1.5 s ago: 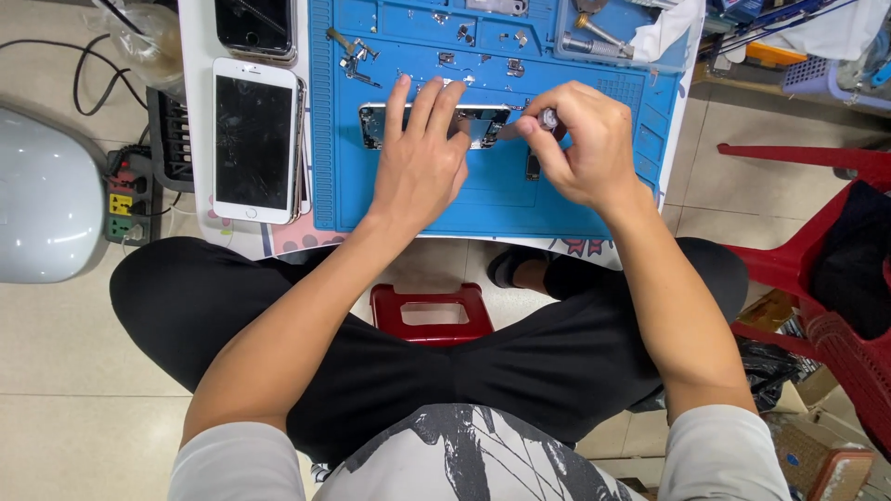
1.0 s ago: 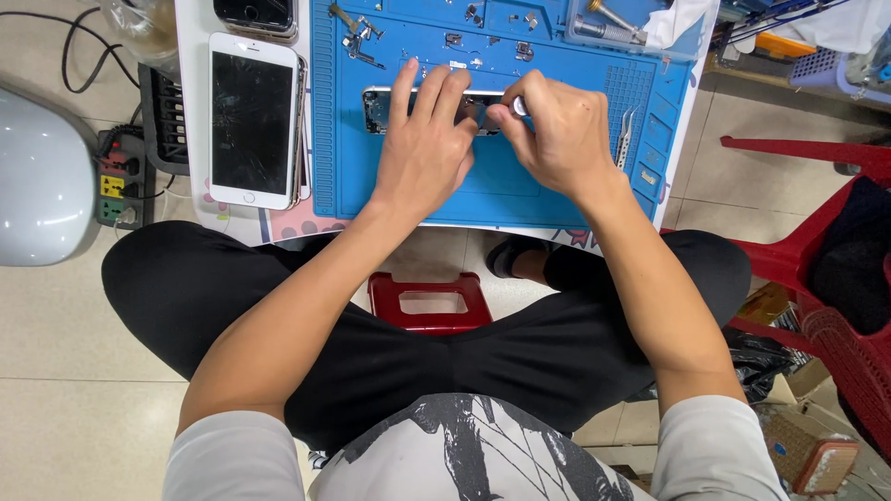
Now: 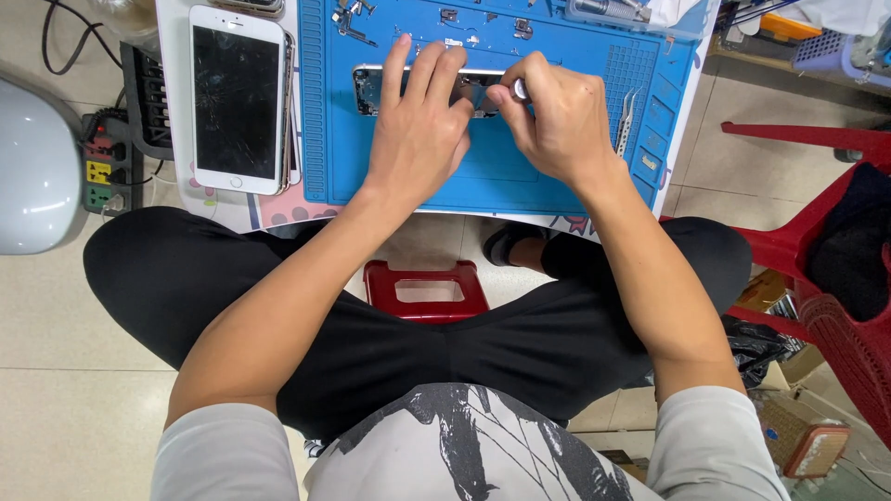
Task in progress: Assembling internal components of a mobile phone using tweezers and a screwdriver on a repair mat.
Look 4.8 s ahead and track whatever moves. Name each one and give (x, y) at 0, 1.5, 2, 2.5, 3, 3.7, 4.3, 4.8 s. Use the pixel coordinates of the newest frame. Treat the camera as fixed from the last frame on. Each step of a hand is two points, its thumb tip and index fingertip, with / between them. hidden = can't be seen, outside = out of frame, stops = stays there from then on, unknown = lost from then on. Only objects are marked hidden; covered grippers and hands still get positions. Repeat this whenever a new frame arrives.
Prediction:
left hand: (460, 116)/(455, 119) (460, 108)/(457, 106) (462, 111)/(456, 107) (461, 109)/(457, 108) (461, 108)/(458, 109) (463, 106)/(457, 110) (467, 98)/(457, 107) (466, 99)/(457, 105)

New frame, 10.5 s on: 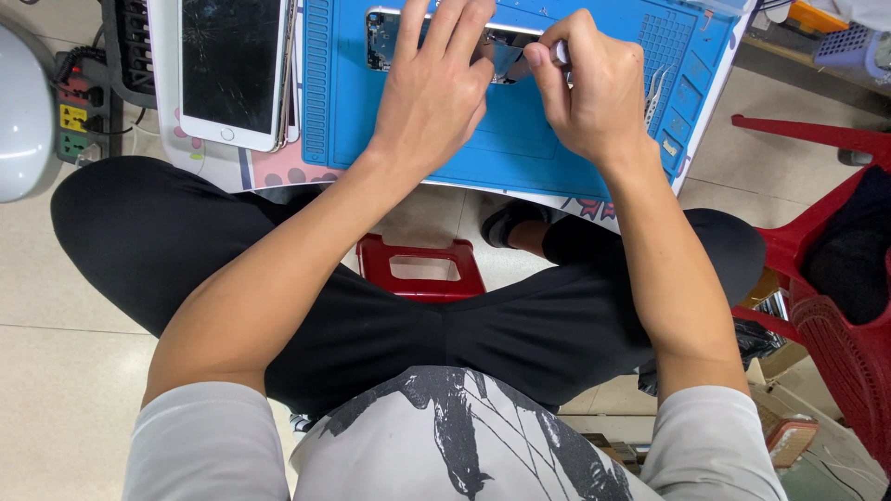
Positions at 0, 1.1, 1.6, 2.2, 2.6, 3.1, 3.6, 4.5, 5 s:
silver precision screwdriver: (555, 54) outside outside stops
metal tweezers: (656, 95) (656, 95) (656, 95) (667, 98) (577, 127) (567, 108) (541, 101) stops
left hand: (481, 66)/(478, 59) (483, 68)/(481, 70) (481, 79)/(481, 65) (475, 82)/(479, 67) (485, 68)/(478, 71) (486, 70)/(474, 74) (482, 75)/(471, 83) (483, 70)/(467, 82) (487, 70)/(471, 74)
right hand: (535, 46)/(548, 53) outside (716, 4)/outside (659, 95)/(666, 94) (558, 126)/(569, 123) (540, 98)/(538, 93) (519, 91)/(519, 88) stops

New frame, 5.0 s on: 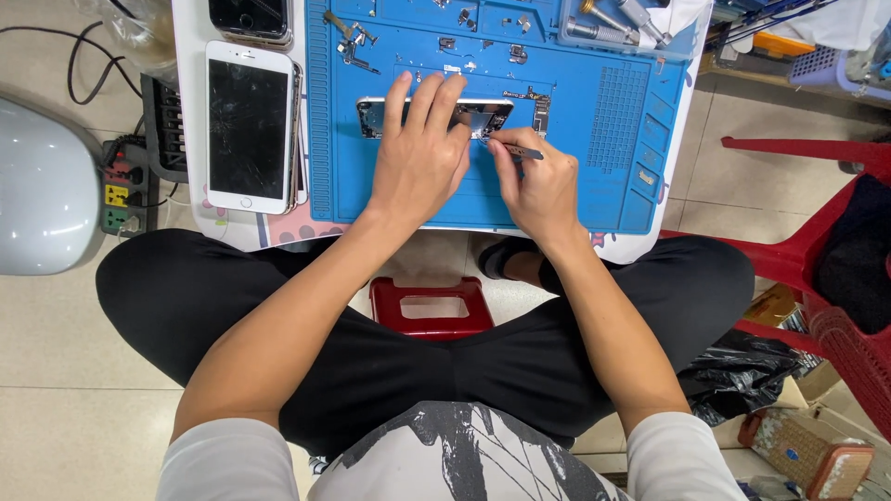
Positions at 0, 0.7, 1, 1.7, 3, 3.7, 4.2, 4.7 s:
silver precision screwdriver: (633, 13) (633, 13) (633, 13) (633, 13) (633, 13) (633, 13) (648, 22) (662, 30)
metal tweezers: (515, 147) (519, 150) (518, 149) (518, 148) (601, 147) (555, 197) stops
right hand: (496, 143)/(495, 142) (499, 143)/(494, 143) (499, 142)/(494, 141) (501, 141)/(494, 141) (591, 143)/(581, 127) (601, 135)/(592, 116) (643, 20)/(662, 23) outside/(668, 10)

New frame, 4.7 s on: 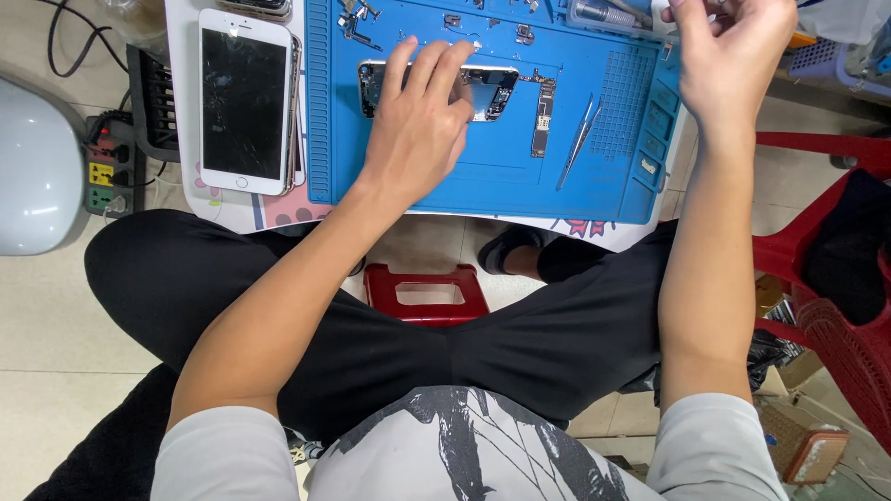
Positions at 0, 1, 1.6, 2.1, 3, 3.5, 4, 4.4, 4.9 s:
silver precision screwdriver: (675, 13) (515, 70) (514, 72) (511, 73) hidden hidden hidden hidden hidden
left hand: (460, 113)/(460, 106) (458, 107)/(452, 123) stops
right hand: outside (500, 67)/(517, 84) (498, 68)/(512, 88) (495, 70)/(514, 89) (505, 62)/(476, 56) (508, 74)/(480, 67) (485, 58)/(465, 52) (497, 60)/(469, 55) (491, 62)/(481, 55)

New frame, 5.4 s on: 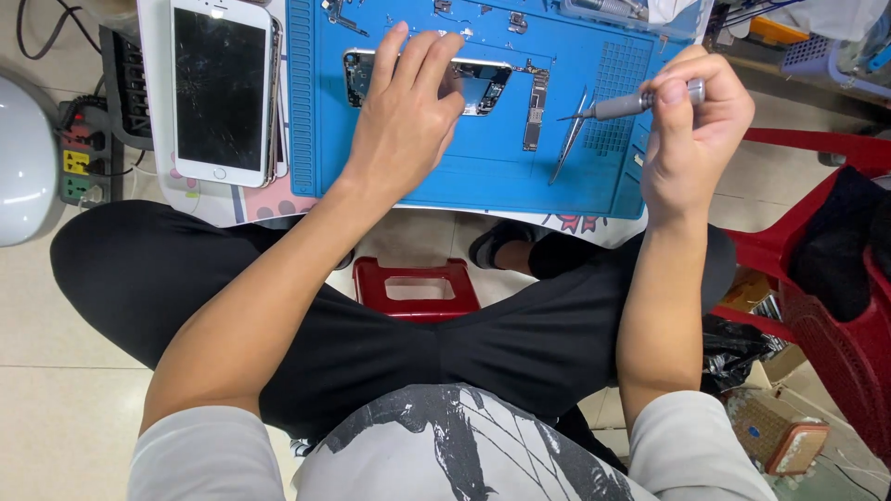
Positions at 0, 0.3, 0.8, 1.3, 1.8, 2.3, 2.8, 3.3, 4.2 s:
silver precision screwdriver: (633, 102) (601, 113) (493, 130) (486, 129) (478, 125) (474, 130) (473, 131) (485, 138) hidden
left hand: (449, 99)/(448, 100) (452, 110)/(447, 108) (452, 103)/(443, 106) (425, 107)/(452, 83) (421, 94)/(449, 89) (424, 90)/(458, 80) (442, 88)/(445, 100) (444, 95)/(441, 111) (437, 97)/(439, 114)
right hand: (667, 81)/(653, 86) (613, 75)/(598, 89) (482, 125)/(473, 111) (494, 129)/(470, 112) (490, 134)/(467, 109) (489, 135)/(471, 115) (486, 140)/(469, 111) (482, 139)/(462, 115) (505, 132)/(483, 115)

